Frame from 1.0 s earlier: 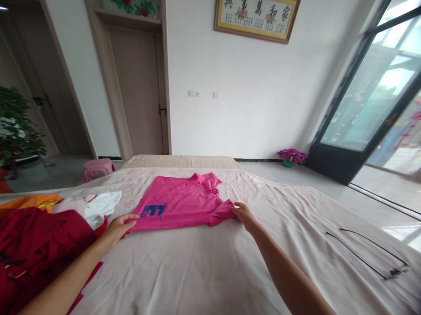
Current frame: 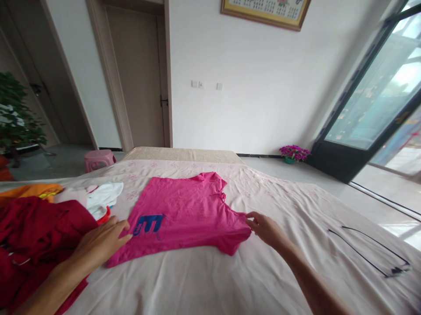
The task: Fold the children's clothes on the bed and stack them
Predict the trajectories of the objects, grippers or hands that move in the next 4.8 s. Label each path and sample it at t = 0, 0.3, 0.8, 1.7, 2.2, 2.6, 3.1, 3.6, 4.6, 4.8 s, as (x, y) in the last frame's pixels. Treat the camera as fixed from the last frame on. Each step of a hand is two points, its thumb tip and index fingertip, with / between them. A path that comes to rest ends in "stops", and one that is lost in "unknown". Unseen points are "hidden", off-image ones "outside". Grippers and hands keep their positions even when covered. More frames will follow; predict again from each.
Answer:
left hand: (134, 236)/(131, 232) (189, 206)/(191, 198) (165, 198)/(162, 189) (159, 188)/(154, 182) (179, 206)/(176, 195) (166, 219)/(165, 205) (147, 227)/(147, 212) (147, 226)/(147, 213) (162, 231)/(166, 225) (213, 254)/(218, 239)
right hand: (245, 222)/(243, 219) (203, 210)/(202, 201) (203, 212)/(205, 200) (203, 212)/(205, 199) (203, 212)/(205, 199) (203, 212)/(206, 200) (210, 221)/(212, 207) (241, 216)/(241, 214) (242, 221)/(237, 221) (240, 220)/(234, 219)

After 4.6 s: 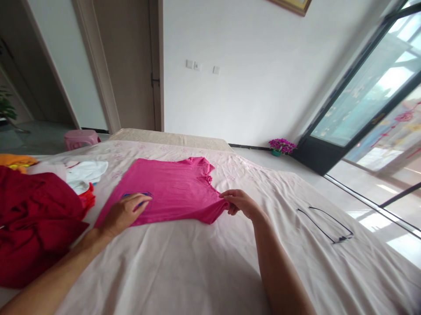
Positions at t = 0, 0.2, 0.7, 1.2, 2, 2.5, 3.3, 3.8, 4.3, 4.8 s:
pink child's T-shirt with printed letters: (171, 192) (168, 193) (165, 191) (163, 190) (162, 191) (162, 191) (160, 191) (161, 191) (165, 180) (164, 180)
left hand: (147, 204)/(152, 199) (195, 224)/(201, 212) (195, 199)/(195, 206) (202, 194)/(199, 189) (207, 227)/(219, 222) (158, 232)/(176, 224) (94, 228)/(104, 225) (94, 212)/(100, 208) unknown
right hand: (223, 197)/(220, 198) (222, 196)/(217, 196) (221, 197)/(217, 188) (225, 204)/(221, 200) (208, 188)/(202, 184) (217, 210)/(210, 204) (214, 231)/(200, 211) (207, 213)/(199, 212) (202, 171)/(202, 169) (207, 193)/(200, 189)

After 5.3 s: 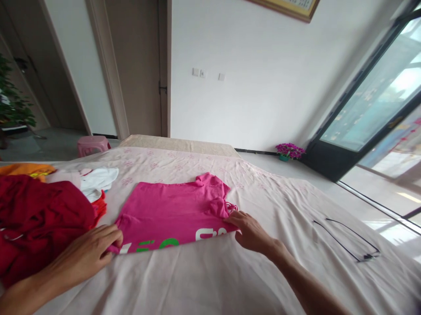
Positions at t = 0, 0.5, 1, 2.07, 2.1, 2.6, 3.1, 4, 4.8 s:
pink child's T-shirt with printed letters: (174, 214) (174, 213) (175, 211) (174, 219) (174, 219) (173, 222) (171, 224) (186, 219) (175, 223)
left hand: (110, 245)/(117, 246) (173, 233)/(179, 223) (169, 241)/(177, 220) (141, 187)/(141, 184) (141, 186)/(141, 184) (136, 196)/(140, 188) unknown
right hand: (241, 230)/(226, 224) (218, 203)/(215, 199) (207, 206)/(208, 192) (211, 176)/(210, 176) (212, 175)/(210, 175) (218, 201)/(214, 194) (228, 214)/(216, 212) (225, 191)/(223, 191) (218, 213)/(215, 212)

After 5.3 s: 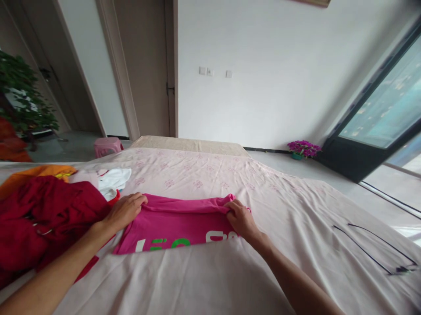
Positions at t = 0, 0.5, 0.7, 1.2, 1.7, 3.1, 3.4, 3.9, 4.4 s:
pink child's T-shirt with printed letters: (179, 224) (178, 224) (180, 226) (188, 223) (187, 224) (183, 224) (184, 225) (212, 222) (213, 221)
left hand: (138, 206)/(146, 206) (125, 220)/(135, 221) (134, 216)/(141, 219) (172, 211)/(174, 201) (167, 212)/(167, 199) (149, 216)/(144, 213) (150, 218)/(148, 212) (203, 205)/(198, 200) (209, 204)/(206, 198)
right hand: (230, 212)/(223, 211) (235, 223)/(226, 224) (238, 216)/(230, 216) (234, 198)/(235, 196) (220, 221)/(216, 204) (235, 228)/(230, 224) (228, 223)/(225, 222) (237, 205)/(232, 205) (236, 208)/(233, 206)

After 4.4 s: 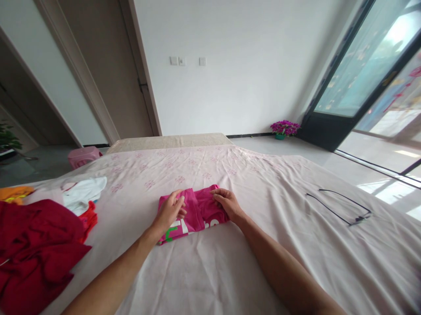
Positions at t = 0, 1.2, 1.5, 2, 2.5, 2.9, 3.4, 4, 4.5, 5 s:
pink child's T-shirt with printed letters: (193, 212) (190, 212) (194, 209) (215, 203) (213, 201) (211, 205) (215, 206) (210, 208) (220, 183) (230, 173)
left hand: (186, 197)/(185, 191) (169, 214)/(169, 208) (181, 197)/(179, 188) (202, 196)/(204, 185) (227, 225)/(228, 206) (217, 250)/(225, 234) (153, 219)/(159, 211) stops
right hand: (213, 195)/(211, 194) (207, 207)/(201, 208) (212, 188)/(206, 190) (220, 195)/(215, 190) (219, 190)/(213, 182) (218, 195)/(216, 186) (218, 193)/(225, 185) (212, 202)/(211, 200) (226, 180)/(225, 178) (229, 170)/(233, 170)

